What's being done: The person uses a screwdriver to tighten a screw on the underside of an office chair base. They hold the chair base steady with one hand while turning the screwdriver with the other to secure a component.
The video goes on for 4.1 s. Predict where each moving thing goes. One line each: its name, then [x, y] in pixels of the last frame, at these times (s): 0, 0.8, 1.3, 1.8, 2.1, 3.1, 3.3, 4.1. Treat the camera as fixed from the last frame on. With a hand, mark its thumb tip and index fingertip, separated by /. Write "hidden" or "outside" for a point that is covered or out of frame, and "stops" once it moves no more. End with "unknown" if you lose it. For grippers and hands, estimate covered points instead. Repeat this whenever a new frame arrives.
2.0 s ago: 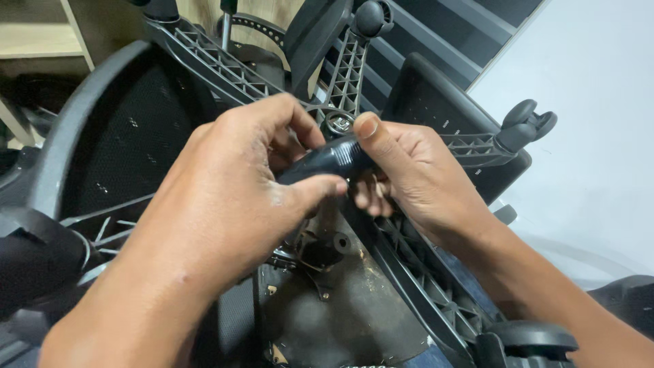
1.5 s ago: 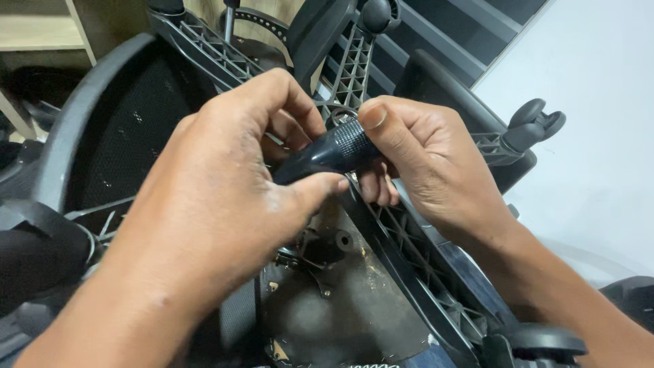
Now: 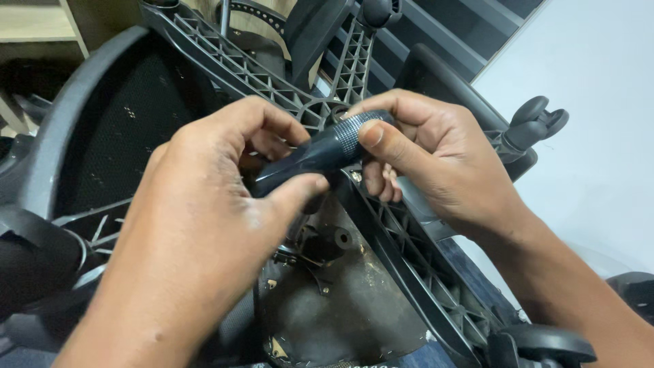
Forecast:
black-handled screwdriver: [301, 162] [305, 143] [294, 155] [295, 154] [308, 160] [309, 162] [308, 159] [333, 124]
left hand: [318, 177]/[299, 138] [311, 162]/[301, 155] [316, 183]/[291, 141] [328, 188]/[299, 152] [297, 185]/[291, 168] [322, 174]/[301, 172] [314, 184]/[304, 166] [361, 145]/[332, 156]
right hand: [368, 129]/[343, 124] [375, 144]/[351, 109] [367, 130]/[346, 122] [360, 134]/[338, 120] [361, 124]/[352, 153] [367, 150]/[345, 132] [375, 140]/[351, 127] [414, 83]/[394, 101]

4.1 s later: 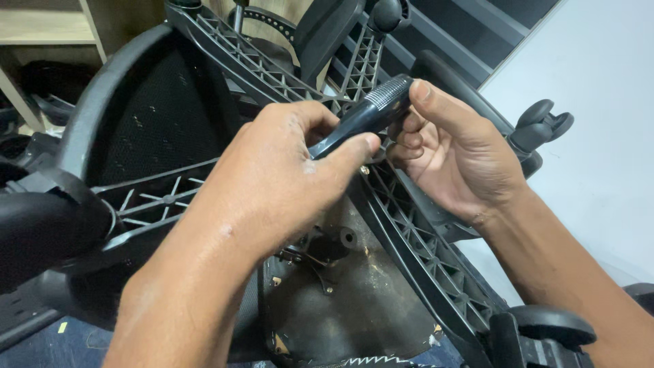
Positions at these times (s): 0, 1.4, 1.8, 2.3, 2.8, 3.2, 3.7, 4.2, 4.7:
black-handled screwdriver: [345, 127] [308, 101] [310, 101] [356, 108] [339, 68] [319, 100] [321, 102] [333, 125] [332, 112]
left hand: [373, 146]/[344, 158] [320, 122]/[308, 153] [322, 124]/[312, 151] [357, 137]/[356, 130] [327, 101]/[322, 79] [318, 125]/[314, 102] [323, 128]/[305, 83] [301, 154]/[287, 139] [322, 138]/[308, 143]
right hand: [424, 89]/[405, 106] [653, 178]/[611, 179] outside/[591, 133] [498, 53]/[419, 90] [420, 48]/[385, 33] [389, 73]/[359, 58] [377, 67]/[363, 84] [377, 70]/[342, 113] [372, 90]/[337, 97]

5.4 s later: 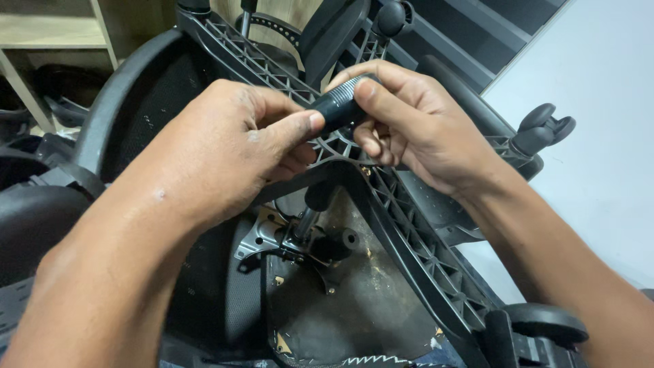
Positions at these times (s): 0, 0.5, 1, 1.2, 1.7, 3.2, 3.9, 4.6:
black-handled screwdriver: [327, 107] [313, 102] [316, 104] [319, 105] [319, 108] [317, 125] [316, 133] [318, 137]
left hand: [341, 108]/[338, 131] [326, 122]/[298, 162] [328, 123]/[308, 159] [329, 124]/[310, 158] [330, 128]/[313, 157] [341, 136]/[310, 165] [338, 146]/[310, 159] [339, 150]/[314, 159]
right hand: [364, 84]/[334, 98] [371, 76]/[342, 85] outside/[639, 90] outside/[653, 112] outside [546, 62]/[576, 96] [568, 43]/[599, 76] [563, 49]/[616, 66]

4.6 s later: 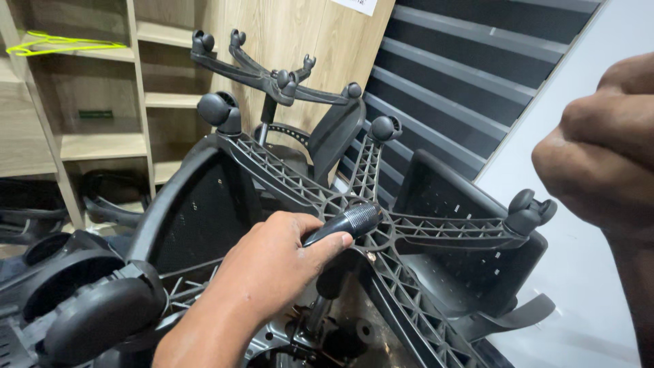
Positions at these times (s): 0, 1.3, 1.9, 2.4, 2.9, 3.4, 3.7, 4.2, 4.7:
black-handled screwdriver: [331, 228] [331, 228] [330, 226] [326, 223] [320, 215] [323, 221] [316, 216] [321, 218] [325, 231]
left hand: [349, 239]/[329, 246] [346, 240]/[326, 247] [339, 242]/[324, 246] [338, 241]/[316, 240] [336, 224]/[315, 221] [323, 232]/[311, 227] [320, 237]/[301, 219] [306, 221]/[302, 239] [308, 242]/[307, 237]
right hand: [522, 154]/[565, 168] [529, 136]/[560, 162] [594, 106]/[606, 151] [380, 178]/[370, 166] [355, 207]/[338, 191] [350, 186]/[335, 202] [350, 190]/[343, 210] [359, 202]/[340, 193] [351, 203]/[337, 219]

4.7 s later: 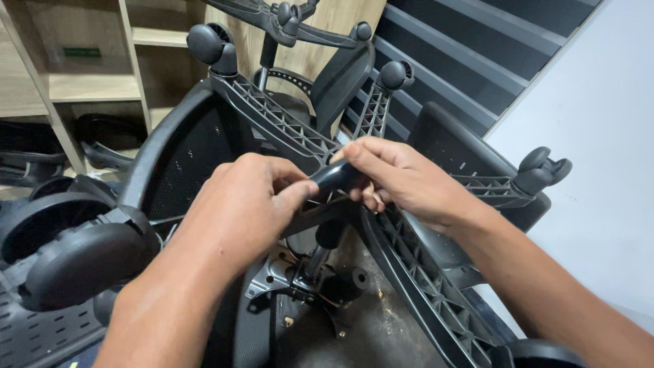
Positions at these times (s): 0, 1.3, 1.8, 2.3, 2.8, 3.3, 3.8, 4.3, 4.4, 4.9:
black-handled screwdriver: [327, 179] [326, 173] [327, 176] [324, 175] [324, 180] [331, 185] [317, 179] stops
left hand: [309, 189]/[307, 185] [305, 185]/[299, 183] [306, 190]/[298, 199] [311, 193]/[303, 185] [326, 193]/[311, 181] [316, 191]/[309, 188] [320, 192]/[306, 175] [307, 205]/[292, 189] [311, 194]/[300, 184] [318, 195]/[300, 177]
right hand: [356, 150]/[340, 167] [355, 155]/[334, 155] [357, 155]/[342, 167] [348, 137]/[343, 188] [341, 158]/[329, 150] [345, 168]/[333, 166] [342, 136]/[337, 169] [349, 136]/[341, 172] [350, 141]/[342, 177] [345, 140]/[350, 181]

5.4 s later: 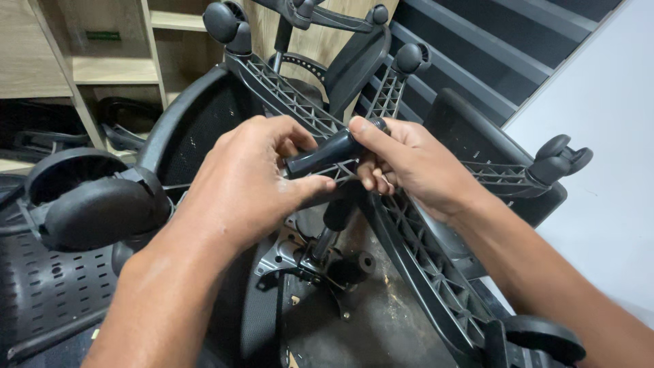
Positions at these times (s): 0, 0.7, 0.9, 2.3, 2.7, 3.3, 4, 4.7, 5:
black-handled screwdriver: [319, 157] [324, 172] [326, 162] [317, 168] [323, 163] [332, 168] [330, 189] [378, 161] [339, 203]
left hand: [338, 178]/[313, 145] [309, 193]/[299, 175] [308, 177]/[296, 170] [315, 183]/[311, 152] [328, 190]/[316, 150] [351, 190]/[334, 148] [349, 209]/[333, 182] [363, 193]/[354, 158] [287, 223]/[289, 220]
right hand: [359, 125]/[360, 156] [359, 141]/[342, 150] [364, 156]/[344, 139] [350, 137]/[336, 176] [365, 152]/[352, 167] [373, 146]/[371, 201] [379, 191]/[365, 202] [455, 131]/[430, 127] [417, 180]/[390, 166]

